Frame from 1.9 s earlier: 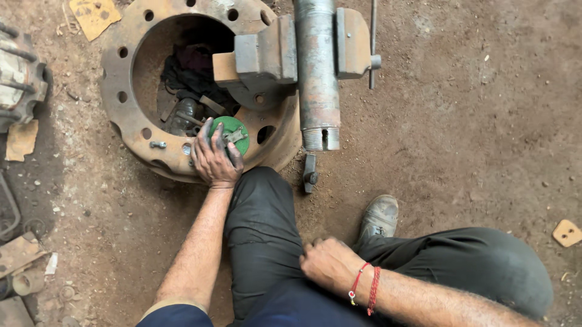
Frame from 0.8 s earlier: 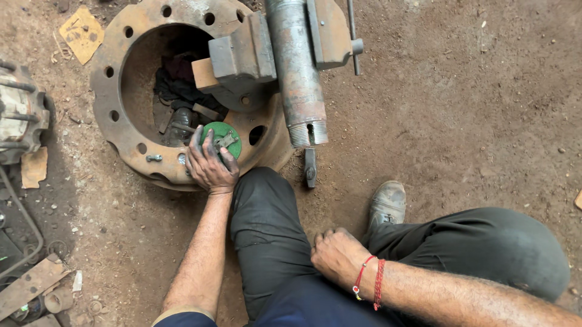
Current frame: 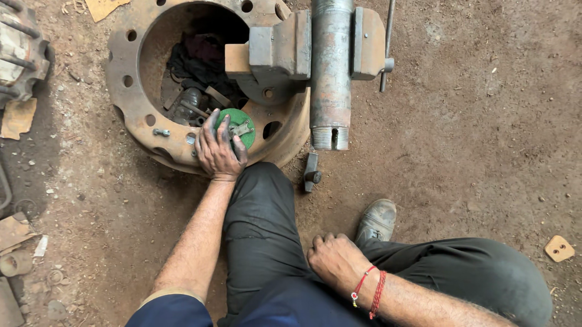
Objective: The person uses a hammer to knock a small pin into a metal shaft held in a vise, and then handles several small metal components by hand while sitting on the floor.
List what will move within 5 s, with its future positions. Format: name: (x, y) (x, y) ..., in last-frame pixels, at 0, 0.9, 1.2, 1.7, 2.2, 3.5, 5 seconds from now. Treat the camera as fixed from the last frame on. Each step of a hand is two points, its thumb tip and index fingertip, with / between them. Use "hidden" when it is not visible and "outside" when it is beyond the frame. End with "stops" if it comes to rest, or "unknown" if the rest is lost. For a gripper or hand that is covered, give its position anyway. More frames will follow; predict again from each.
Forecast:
small steel bolt: (161, 133) (161, 133) (161, 133) (172, 129) (316, 148) (313, 142) (317, 143)
left hand: (236, 134)/(226, 114) (241, 137)/(228, 121) (230, 141)/(215, 126) (173, 129)/(170, 124) (313, 140)/(316, 133) (313, 142)/(314, 128) (318, 138)/(312, 136)
right hand: (320, 261)/(324, 258) (324, 241)/(325, 232) (330, 240)/(328, 231) (334, 240)/(333, 232) (341, 241)/(342, 235) (345, 239)/(347, 233) (352, 241)/(348, 236)

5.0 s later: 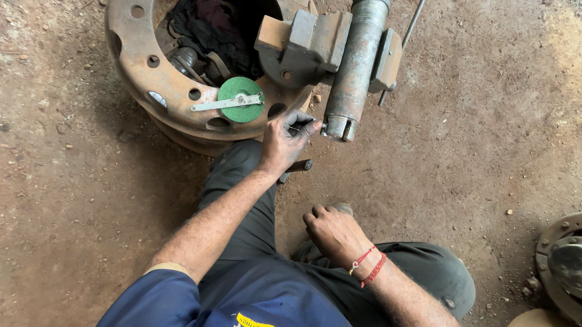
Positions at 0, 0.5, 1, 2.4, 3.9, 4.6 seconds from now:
small steel bolt: (321, 127) (319, 128) (320, 135) (326, 146) (327, 145) (318, 129)
left hand: (319, 125)/(311, 123) (320, 132)/(313, 125) (320, 141)/(314, 136) (332, 157)/(329, 151) (325, 152)/(332, 153) (312, 134)/(320, 142)

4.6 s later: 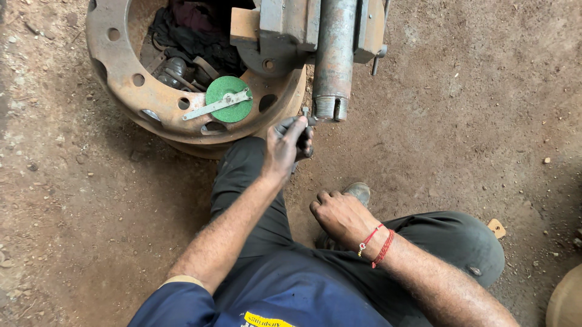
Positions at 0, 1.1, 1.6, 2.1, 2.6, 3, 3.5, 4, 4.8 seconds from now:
small steel bolt: (306, 114) (316, 123) (316, 120) (311, 113) (307, 124) (322, 145) (318, 145) (318, 144) (318, 135)
left hand: (303, 120)/(314, 126) (314, 129)/(323, 135) (316, 125)/(325, 133) (306, 110)/(303, 121) (300, 116)/(295, 125) (317, 135)/(312, 131) (316, 131)/(309, 134) (316, 135)/(308, 137) (314, 122)/(311, 124)
right hand: (324, 215)/(323, 211) (324, 217)/(322, 212) (325, 217)/(322, 212) (324, 216)/(322, 211) (319, 214)/(319, 208) (322, 151)/(323, 140) (321, 153)/(319, 141) (321, 149)/(320, 140) (323, 141)/(325, 130)

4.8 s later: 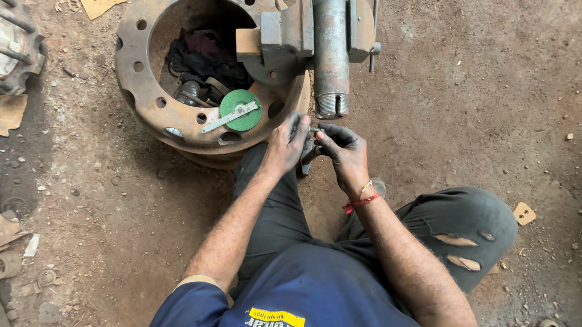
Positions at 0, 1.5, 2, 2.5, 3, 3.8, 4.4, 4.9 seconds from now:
small steel bolt: (315, 130) (318, 119) (318, 116) (317, 121) (318, 121) (321, 123) (319, 121) (316, 118)
left hand: (307, 118)/(307, 121) (313, 119)/(311, 111) (312, 116)/(312, 107) (313, 116)/(312, 111) (313, 115)/(312, 111) (314, 118)/(311, 114) stops
right hand: (320, 134)/(320, 125) (328, 122)/(327, 117) (327, 127)/(324, 117) (324, 129)/(320, 117) (323, 129)/(318, 119) (318, 131)/(318, 118) (317, 131)/(320, 114) (311, 141)/(320, 118)

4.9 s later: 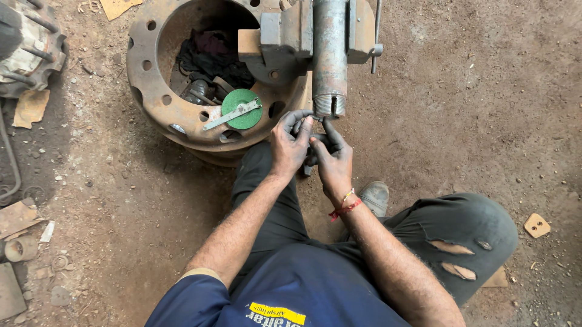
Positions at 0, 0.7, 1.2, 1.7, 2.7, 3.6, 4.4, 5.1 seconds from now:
small steel bolt: (316, 117) (311, 111) (313, 112) (312, 111) (313, 111) (309, 132) (291, 144) (289, 146)
left hand: (310, 118)/(309, 114) (308, 112)/(309, 107) (309, 114)/(310, 110) (309, 114)/(309, 109) (309, 111)/(309, 107) (300, 132)/(301, 134) (275, 145)/(283, 135) (286, 146)/(292, 141)
right hand: (313, 140)/(323, 118) (312, 141)/(321, 117) (313, 138)/(326, 116) (313, 138)/(324, 116) (313, 138)/(325, 116) (319, 134)/(319, 120) (298, 150)/(300, 144) (295, 148)/(297, 144)

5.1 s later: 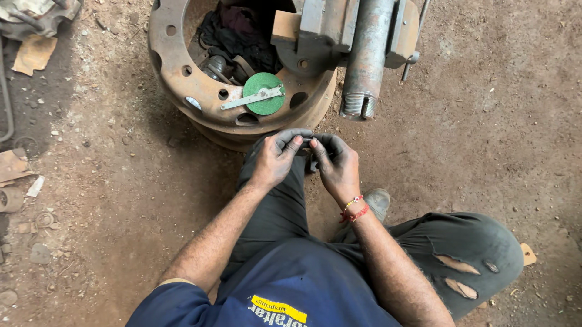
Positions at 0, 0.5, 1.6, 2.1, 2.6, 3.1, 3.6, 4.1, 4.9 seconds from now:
small steel bolt: (306, 139) (306, 145) (310, 145) (310, 143) (316, 151) (307, 147) (319, 151) hidden hidden
left hand: (303, 138)/(309, 134) (306, 140)/(308, 138) (304, 148)/(307, 136) (304, 146)/(306, 136) (309, 155)/(309, 146) (307, 152)/(306, 142) (313, 156)/(313, 147) (302, 148)/(301, 141) (218, 95)/(213, 89)
right hand: (313, 142)/(314, 138) (313, 149)/(315, 148) (322, 140)/(314, 158) (314, 146)/(312, 144) (328, 135)/(321, 149) (316, 147)/(317, 146) (325, 146)/(327, 158) (325, 142)/(319, 151) (308, 162)/(315, 160)

